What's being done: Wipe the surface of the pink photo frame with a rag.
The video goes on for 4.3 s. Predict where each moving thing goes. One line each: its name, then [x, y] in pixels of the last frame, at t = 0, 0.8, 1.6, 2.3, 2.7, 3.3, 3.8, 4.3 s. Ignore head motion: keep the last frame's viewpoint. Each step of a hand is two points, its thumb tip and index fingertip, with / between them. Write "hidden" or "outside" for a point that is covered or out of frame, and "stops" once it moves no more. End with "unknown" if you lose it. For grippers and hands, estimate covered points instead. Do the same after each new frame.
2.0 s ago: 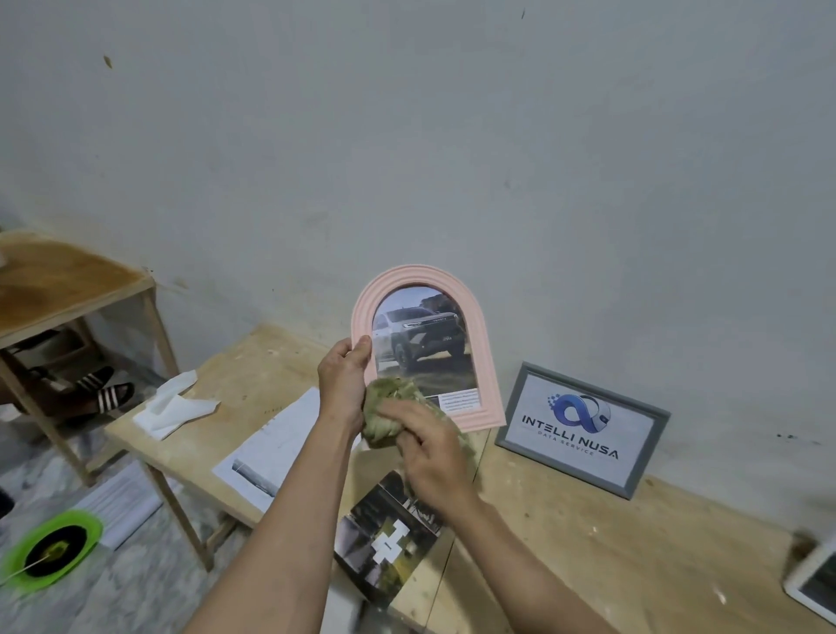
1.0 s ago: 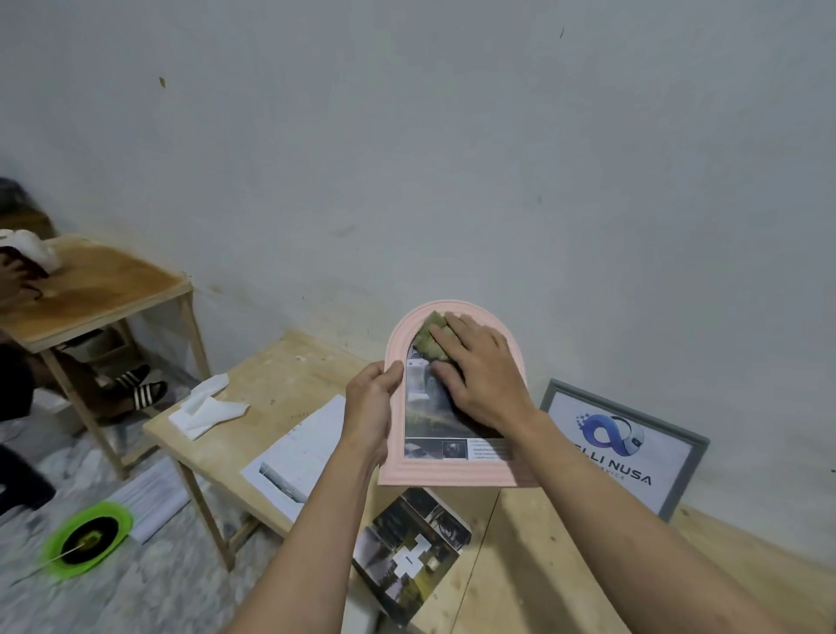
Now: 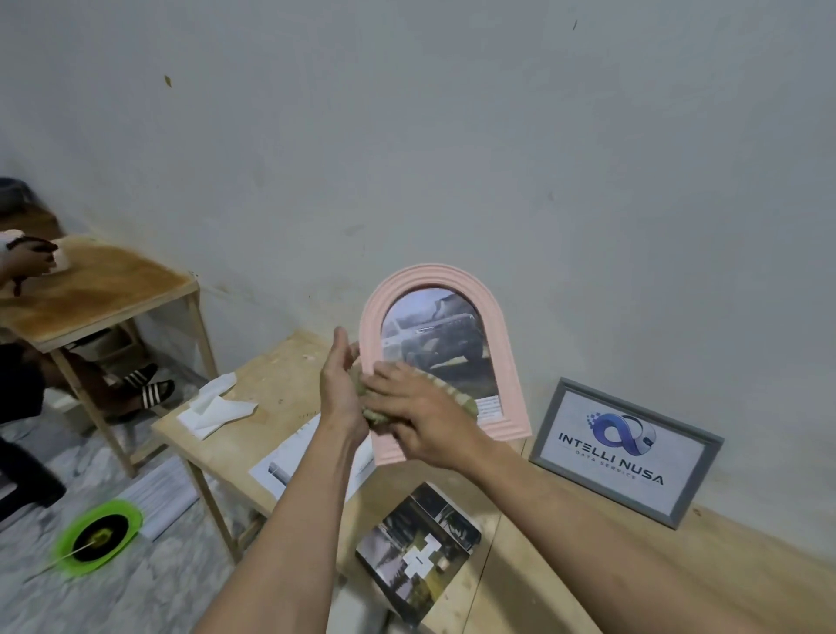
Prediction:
pink arched photo frame: [440, 359] [432, 376] [450, 389] [421, 402] [423, 399] [436, 396] [500, 415] [679, 467]
green striped rag: [411, 392] [467, 322] [414, 320] [458, 421] [480, 404] [476, 417] [473, 419] [469, 421]
left hand: [361, 336]/[384, 350] [369, 342]/[373, 368] [395, 354]/[403, 370] [383, 384]/[389, 395] [384, 385]/[390, 397] [399, 382]/[400, 397] [454, 383]/[460, 401] [613, 452]/[610, 443]
right hand: [389, 419]/[360, 391] [466, 352]/[436, 324] [431, 345]/[417, 303] [472, 408]/[463, 392] [490, 393]/[478, 382] [473, 407]/[468, 398] [543, 418]/[535, 419] [751, 493]/[738, 489]

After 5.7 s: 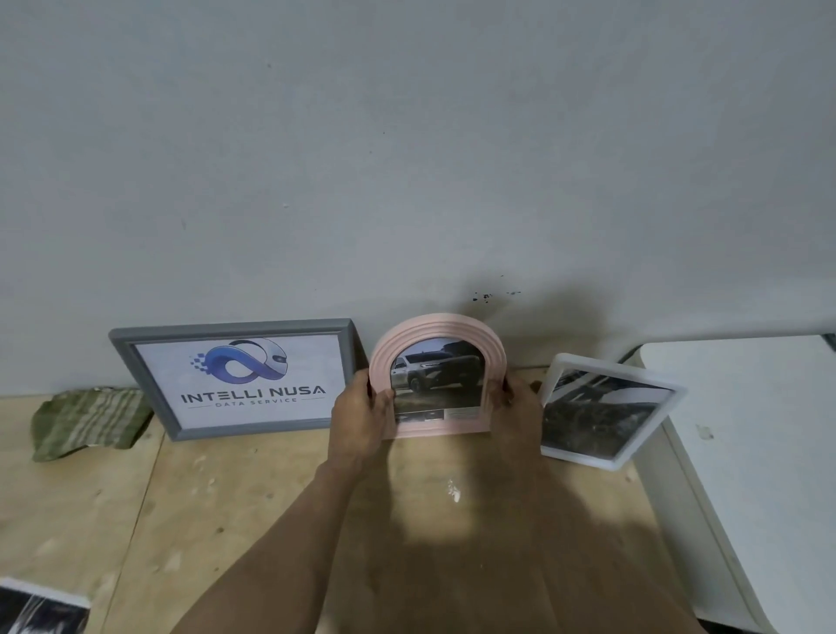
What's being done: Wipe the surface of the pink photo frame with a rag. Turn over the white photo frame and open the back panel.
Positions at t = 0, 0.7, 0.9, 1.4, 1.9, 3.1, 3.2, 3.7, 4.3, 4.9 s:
white photo frame: [606, 410] [606, 410] [606, 410] [606, 410] [606, 410] [371, 490] [345, 509] [292, 614] [285, 624] [279, 633]
brown back panel with stand: hidden hidden hidden hidden hidden [331, 560] [296, 583] outside outside outside
left hand: [387, 388]/[380, 380] [393, 373]/[385, 369] [392, 375]/[385, 371] [432, 396]/[421, 391] [552, 398]/[535, 370] [245, 558]/[252, 567] [193, 598]/[205, 601] outside outside outside
right hand: [495, 379]/[487, 387] [498, 371]/[488, 374] [498, 371]/[488, 373] [501, 444]/[518, 404] [668, 452]/[702, 433] [455, 601]/[449, 565] [418, 622]/outside outside outside outside

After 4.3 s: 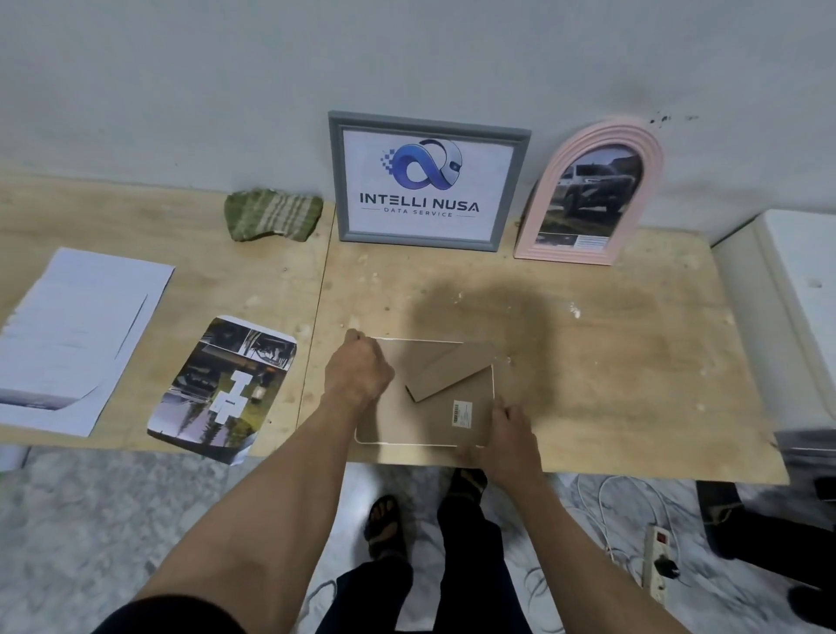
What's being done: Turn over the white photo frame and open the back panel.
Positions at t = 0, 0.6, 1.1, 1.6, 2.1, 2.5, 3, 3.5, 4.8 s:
white photo frame: [425, 392] [424, 394] [421, 398] [420, 399] [423, 397] [444, 386] [393, 394] [393, 394] [415, 396]
brown back panel with stand: [425, 392] [425, 393] [422, 398] [420, 401] [408, 397] [383, 395] [476, 384] [588, 400] [585, 402]
picture with white and orange patched back: [739, 244] [739, 244] [739, 244] [739, 244] [739, 244] [739, 244] [739, 244] [739, 244] [416, 397]
left hand: [377, 361]/[372, 360] [380, 348]/[369, 354] [369, 382]/[362, 352] [367, 404]/[360, 404] [338, 409]/[347, 407] [311, 410]/[320, 398] [402, 392]/[411, 381] [507, 399]/[518, 386] [376, 400]/[359, 388]
right hand: [456, 444]/[496, 399] [454, 440]/[494, 395] [454, 444]/[491, 396] [454, 445]/[491, 395] [454, 444]/[488, 400] [455, 435]/[482, 387] [555, 405]/[542, 395] [663, 431]/[646, 417] [482, 430]/[476, 407]

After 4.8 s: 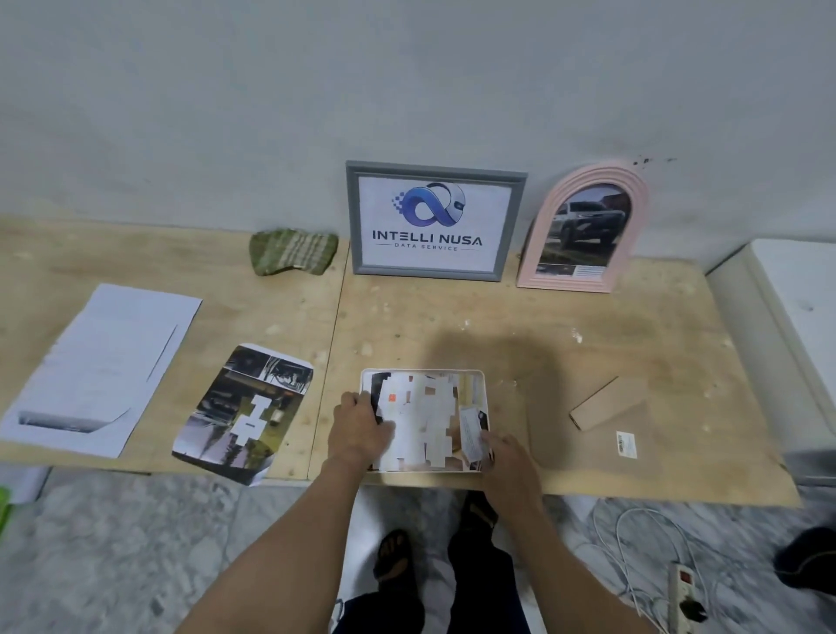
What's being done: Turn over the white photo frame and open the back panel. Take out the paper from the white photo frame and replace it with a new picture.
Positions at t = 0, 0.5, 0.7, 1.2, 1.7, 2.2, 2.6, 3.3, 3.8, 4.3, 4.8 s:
picture with white and orange patched back: [426, 420] [428, 418] [430, 417] [421, 402] [258, 385] [98, 368] [94, 368] [102, 370] stops
dark car brochure picture: [244, 413] [244, 413] [244, 413] [244, 413] [244, 413] [244, 413] [244, 413] [242, 414] [250, 415] [394, 400] [424, 421]
left hand: [388, 423]/[371, 411] [377, 419]/[377, 409] [377, 415]/[372, 393] [377, 417]/[372, 407] [222, 433]/[201, 444] [63, 417]/[44, 427] [35, 411]/[38, 422] [204, 458]/[213, 476] [212, 478]/[208, 479] [337, 408]/[337, 406] [368, 421]/[369, 420]
right hand: [490, 451]/[484, 429] [492, 458]/[486, 431] [490, 457]/[485, 433] [476, 389]/[478, 381] [316, 345]/[318, 349] [148, 318]/[148, 322] [133, 311]/[134, 304] [286, 351]/[287, 355] [300, 370]/[302, 375] [457, 398]/[455, 403] [484, 427]/[486, 423]

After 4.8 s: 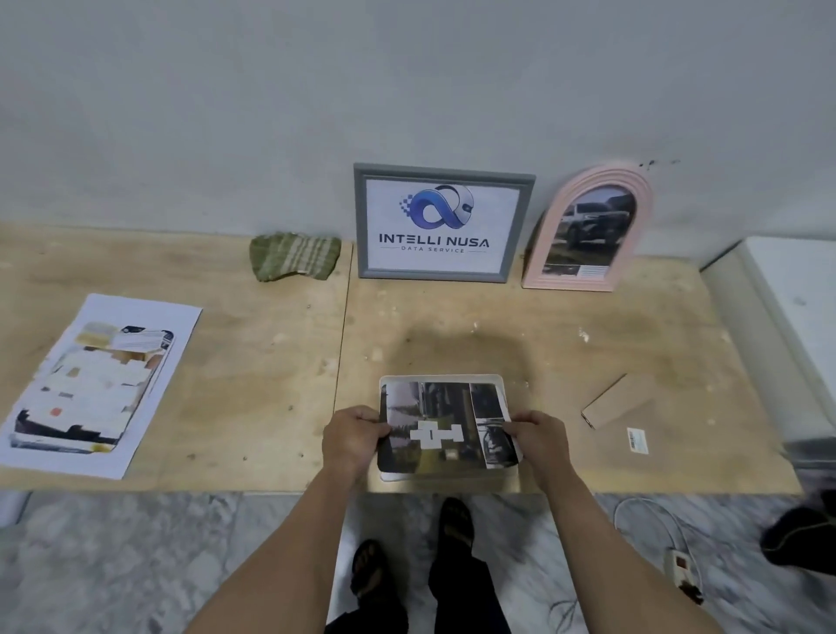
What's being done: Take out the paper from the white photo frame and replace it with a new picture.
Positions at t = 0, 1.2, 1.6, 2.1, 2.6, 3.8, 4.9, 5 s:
white photo frame: [443, 429] [443, 429] [443, 429] [443, 429] [443, 429] [455, 392] [435, 403] [434, 399]
brown back panel with stand: [601, 416] [601, 416] [601, 416] [611, 410] [456, 416] [460, 394] [439, 408] [439, 405]
left hand: [387, 429]/[389, 428] [423, 402]/[412, 379] [541, 408]/[526, 406] [546, 402]/[547, 398] [386, 429]/[395, 416] [397, 417]/[405, 405] [388, 345]/[398, 342] [385, 343]/[394, 339]
right hand: [504, 430]/[507, 427] [497, 412]/[513, 381] [641, 434]/[650, 420] [670, 441]/[656, 423] [523, 437]/[508, 414] [512, 424]/[514, 395] [526, 374]/[503, 362] [522, 370]/[499, 359]

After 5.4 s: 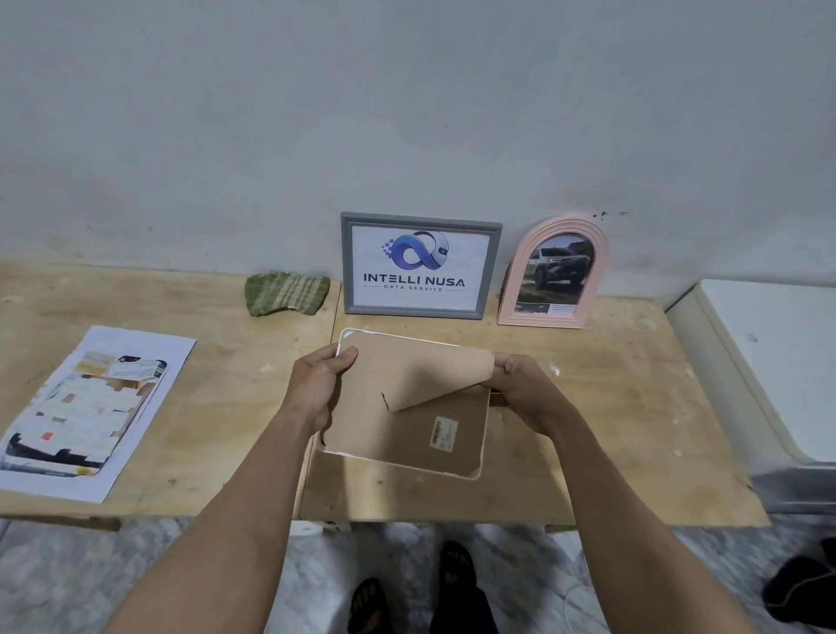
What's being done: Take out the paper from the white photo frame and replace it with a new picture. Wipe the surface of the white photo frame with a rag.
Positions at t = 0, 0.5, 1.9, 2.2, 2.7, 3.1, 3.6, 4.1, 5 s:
green striped rag: [286, 293] [286, 293] [286, 293] [264, 283] [254, 280] [157, 264] [78, 190] [80, 337] outside
white photo frame: [406, 404] [432, 365] [177, 338] [173, 311] [172, 315] [138, 294] [119, 319] [91, 315] outside
brown back panel with stand: [406, 404] [429, 366] hidden hidden hidden hidden hidden hidden hidden
dark car brochure picture: hidden hidden [169, 337] [168, 308] [168, 312] [122, 294] [93, 321] [50, 301] outside
left hand: [357, 352]/[365, 349] [375, 329]/[381, 327] [118, 341]/[136, 329] [122, 315]/[138, 313] [121, 324]/[136, 318] [76, 305]/[88, 298] [47, 315]/[40, 342] outside/[8, 338] outside
right hand: [471, 377]/[458, 365] [483, 370]/[482, 330] [247, 329]/[257, 332] [264, 296]/[279, 281] [259, 279]/[261, 290] [193, 275]/[139, 258] [137, 228]/[73, 183] [74, 321]/[15, 310] outside

